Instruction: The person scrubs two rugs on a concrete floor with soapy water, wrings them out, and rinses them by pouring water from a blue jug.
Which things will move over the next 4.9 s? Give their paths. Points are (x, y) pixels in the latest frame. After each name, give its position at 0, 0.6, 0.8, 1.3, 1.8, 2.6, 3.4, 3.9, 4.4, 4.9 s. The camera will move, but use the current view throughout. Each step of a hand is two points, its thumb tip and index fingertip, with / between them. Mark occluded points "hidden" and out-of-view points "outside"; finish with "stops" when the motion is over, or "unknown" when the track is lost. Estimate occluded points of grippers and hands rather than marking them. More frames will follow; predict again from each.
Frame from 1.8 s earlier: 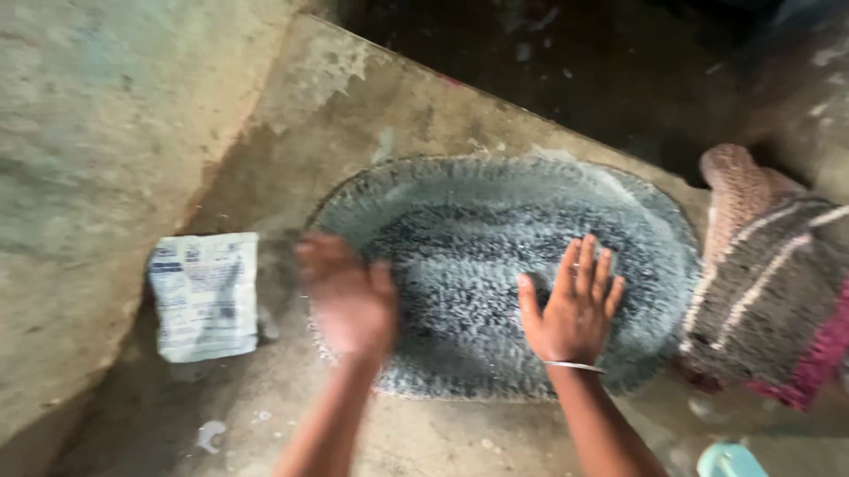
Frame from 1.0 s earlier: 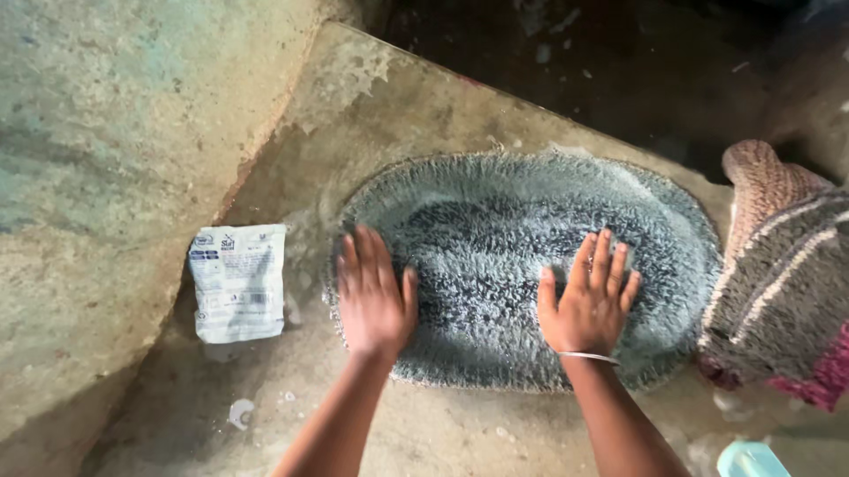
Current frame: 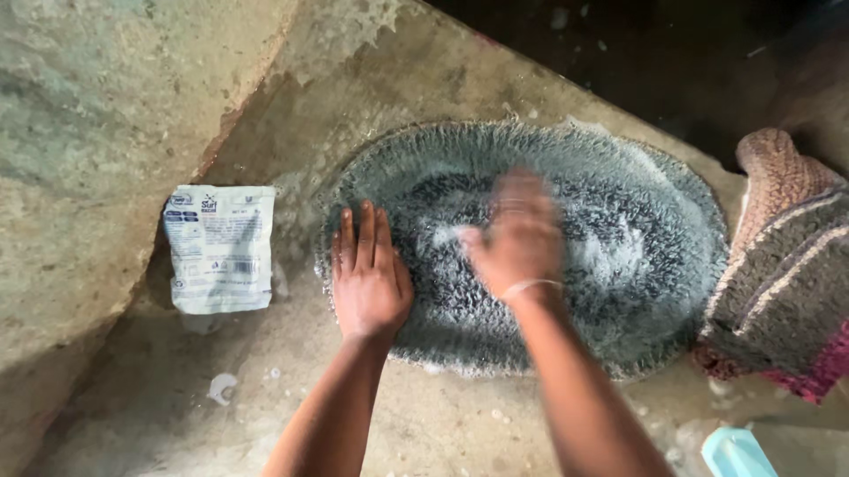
oval grey-blue shaggy rug: (525, 249) (525, 249) (525, 249) (503, 258) (495, 245) (509, 201) (522, 170) stops
left hand: (392, 257)/(376, 213) (394, 254)/(379, 210) (395, 257)/(379, 212) (383, 228)/(371, 177) (466, 199)/(426, 153) (504, 252)/(486, 198) (514, 240)/(463, 199) (501, 276)/(470, 223) (473, 243)/(426, 197) (486, 252)/(426, 199)
right hand: (475, 237)/(516, 191) (569, 173)/(629, 160) (444, 198)/(485, 142) (605, 229)/(674, 216) (576, 295)/(637, 261) (530, 293)/(585, 256) (548, 270)/(594, 237) (556, 268)/(597, 236) (555, 272)/(597, 238) (551, 274)/(594, 240)

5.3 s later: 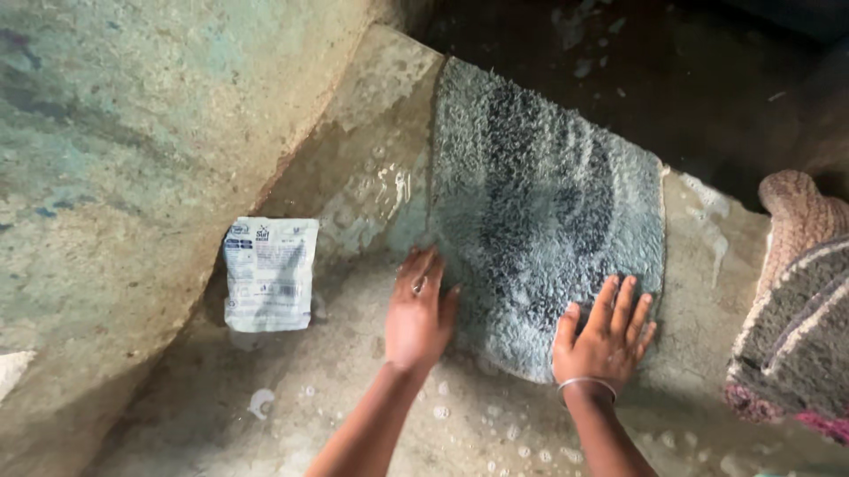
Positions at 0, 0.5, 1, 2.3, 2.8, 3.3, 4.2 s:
oval grey-blue shaggy rug: (548, 209) (548, 209) (543, 208) (536, 274) stops
left hand: (466, 289)/(452, 253) (397, 232)/(365, 206) (485, 257)/(444, 198) (424, 283)/(406, 241) (403, 295)/(398, 250) (398, 300)/(391, 253) (527, 209)/(504, 152)
right hand: (573, 308)/(616, 277) (575, 308)/(619, 277) (548, 324)/(599, 296) (526, 324)/(590, 300) (586, 291)/(649, 270) (437, 298)/(467, 245) (605, 311)/(661, 280)

